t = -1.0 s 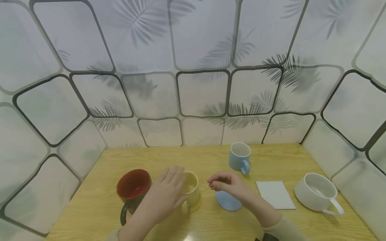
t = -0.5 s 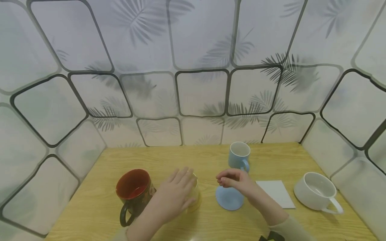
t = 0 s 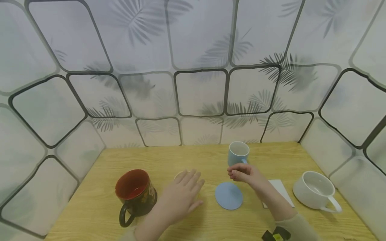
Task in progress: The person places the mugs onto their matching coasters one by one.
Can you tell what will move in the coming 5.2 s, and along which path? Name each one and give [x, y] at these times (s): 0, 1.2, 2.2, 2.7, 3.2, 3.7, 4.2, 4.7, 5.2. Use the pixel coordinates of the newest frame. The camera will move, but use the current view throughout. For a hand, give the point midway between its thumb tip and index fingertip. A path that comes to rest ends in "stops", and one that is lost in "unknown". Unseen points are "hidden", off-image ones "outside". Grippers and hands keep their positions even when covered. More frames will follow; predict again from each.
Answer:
left hand: [204, 191] [217, 202] [221, 203] [221, 202] [222, 197] stops
right hand: [230, 171] [246, 166] [250, 167] [250, 167] [250, 166] [248, 165] [247, 163] [244, 161] [240, 163]

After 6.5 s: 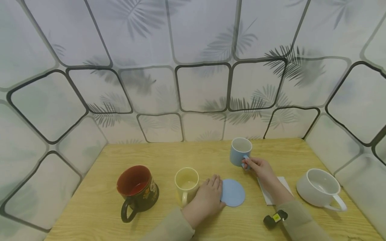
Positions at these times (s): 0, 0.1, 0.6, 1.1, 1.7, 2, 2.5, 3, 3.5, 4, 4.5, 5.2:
light blue mug: [241, 152] [241, 152] [241, 152] [242, 153] [242, 155] [242, 157] [242, 160] [241, 165] [241, 169] [240, 174] [236, 179] [235, 181]
right hand: [242, 161] [242, 161] [242, 160] [243, 162] [245, 165] [245, 168] [244, 172] [243, 177] [244, 184] [242, 189] [238, 194] [235, 196]

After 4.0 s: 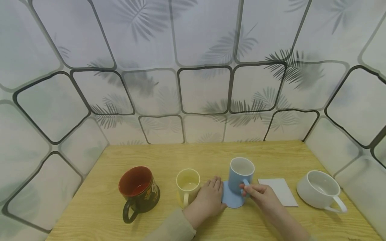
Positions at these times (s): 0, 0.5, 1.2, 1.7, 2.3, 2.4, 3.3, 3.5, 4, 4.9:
light blue mug: [241, 175] [237, 180] stops
right hand: [243, 190] [239, 195] [236, 197] [234, 199] [230, 202] [229, 203] [230, 204] [230, 203] [231, 201] [242, 198]

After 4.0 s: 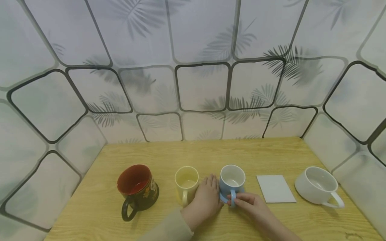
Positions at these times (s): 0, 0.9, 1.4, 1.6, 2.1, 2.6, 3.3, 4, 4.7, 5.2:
left hand: [221, 191] [220, 188] [222, 181] [225, 180] [236, 183] [246, 186] [254, 193] [261, 197] [267, 202] [271, 206]
right hand: [230, 198] [240, 195] [245, 189] [247, 186] [259, 179] [273, 177] [291, 175] [312, 176] [330, 178] [343, 180]

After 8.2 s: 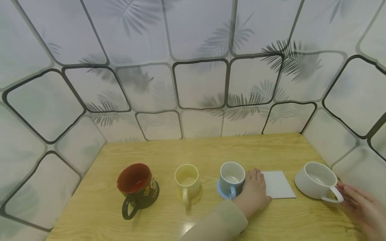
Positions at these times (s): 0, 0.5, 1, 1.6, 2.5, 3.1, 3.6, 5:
wide white mug: [316, 181] [316, 181] [316, 181] [316, 181] [316, 181] [315, 179] [313, 176] [300, 173]

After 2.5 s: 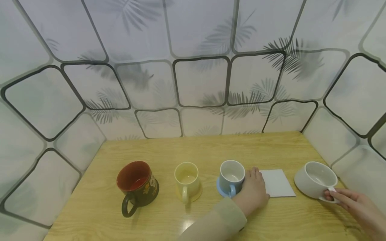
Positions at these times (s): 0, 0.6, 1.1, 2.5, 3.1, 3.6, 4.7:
wide white mug: [316, 180] [315, 178] [313, 176] [300, 172] [293, 172] [287, 173] [281, 174]
right hand: [324, 190] [325, 186] [323, 183] [311, 182] [303, 183] [297, 183] [288, 184]

